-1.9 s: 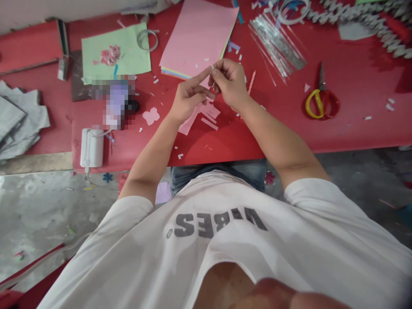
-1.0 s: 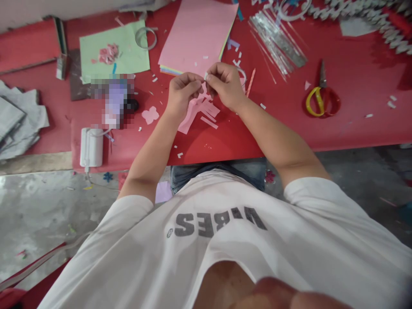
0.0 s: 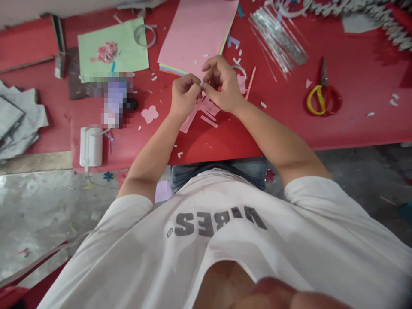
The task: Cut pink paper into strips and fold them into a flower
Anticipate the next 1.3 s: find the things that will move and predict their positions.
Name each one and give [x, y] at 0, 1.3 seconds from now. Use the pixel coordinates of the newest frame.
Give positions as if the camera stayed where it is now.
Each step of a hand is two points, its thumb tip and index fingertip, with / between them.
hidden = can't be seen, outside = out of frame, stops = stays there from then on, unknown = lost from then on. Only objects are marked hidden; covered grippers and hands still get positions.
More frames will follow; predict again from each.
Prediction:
left hand: [201, 73]/[205, 88] [203, 83]/[202, 88]
right hand: [193, 84]/[204, 77] [199, 74]/[209, 83]

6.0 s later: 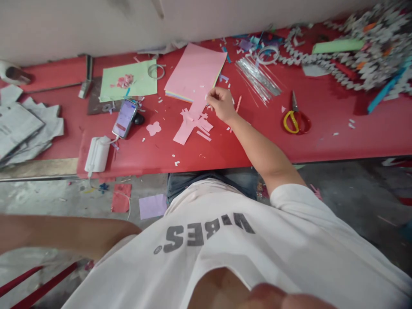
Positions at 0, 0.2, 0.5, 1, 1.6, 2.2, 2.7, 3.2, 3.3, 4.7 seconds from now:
small folded pink paper piece: [208, 96] [207, 96] [206, 97] [210, 91] [206, 99] [202, 101] stops
right hand: [205, 96]/[210, 101] [204, 96]/[209, 101] [204, 99]/[208, 102] [205, 89]/[211, 96] [202, 97]/[208, 104] [199, 102]/[204, 105] stops

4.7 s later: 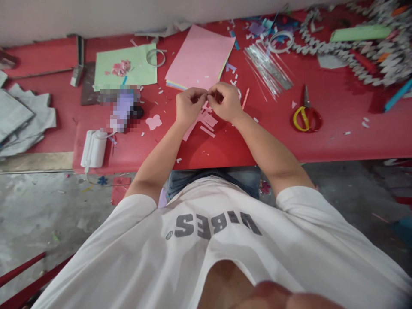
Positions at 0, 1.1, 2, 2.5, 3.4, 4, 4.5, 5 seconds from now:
left hand: [208, 94]/[206, 95] [213, 93]/[207, 101] [205, 90]/[210, 98] [208, 91]/[207, 99] [211, 87]/[206, 101] [207, 85]/[203, 98] stops
right hand: [202, 97]/[209, 98] [210, 88]/[212, 96] [214, 83]/[209, 93] [200, 87]/[210, 96] [200, 96]/[207, 92] [200, 93]/[208, 95] [203, 85]/[212, 91] [201, 89]/[211, 93]

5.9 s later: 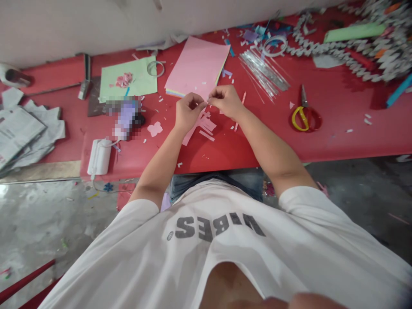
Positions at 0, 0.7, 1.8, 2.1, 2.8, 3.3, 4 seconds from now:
small folded pink paper piece: [207, 102] [206, 103] [206, 102] [207, 102] [204, 102] [204, 102] [195, 96]
left hand: [206, 102]/[202, 103] [204, 104]/[205, 104] [204, 104]/[207, 106] [206, 105]/[207, 108] [203, 104]/[205, 105] [202, 104]/[202, 104] [194, 88]/[191, 106]
right hand: [207, 101]/[210, 103] [205, 104]/[206, 105] [203, 102]/[207, 105] [202, 102]/[207, 105] [202, 105]/[206, 107] [204, 106]/[208, 106] [215, 94]/[218, 97]

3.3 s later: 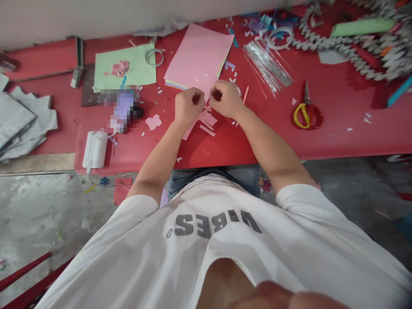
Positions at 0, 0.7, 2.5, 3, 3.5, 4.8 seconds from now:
small folded pink paper piece: [205, 94] [196, 88] [196, 91] [195, 92] [201, 93] [209, 88]
short pink paper strip: [210, 119] [210, 119] [210, 119] [209, 107] [210, 96] [209, 90]
left hand: [203, 96]/[203, 97] [195, 79]/[192, 99] [193, 95]/[197, 86] [195, 94]/[196, 87] [200, 98]/[201, 86] [208, 100]/[209, 89]
right hand: [205, 99]/[210, 99] [217, 87]/[219, 90] [213, 107]/[210, 108] [209, 110]/[207, 102] [205, 104]/[206, 93] [205, 86]/[208, 88]

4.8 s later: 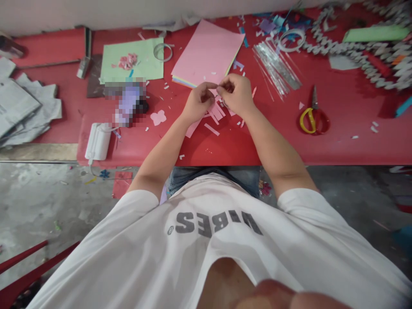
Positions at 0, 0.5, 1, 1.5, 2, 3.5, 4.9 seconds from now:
left hand: [215, 99]/[217, 88] [216, 98]/[219, 90] [219, 107]/[222, 92] [214, 97]/[217, 87] [214, 92]/[217, 85] [211, 91]/[207, 83] [210, 95]/[207, 86]
right hand: [213, 84]/[215, 86] [216, 91]/[218, 91] [218, 94]/[222, 94] [224, 83]/[226, 85] [218, 84]/[219, 83] [210, 88]/[217, 79] [212, 89]/[210, 91]

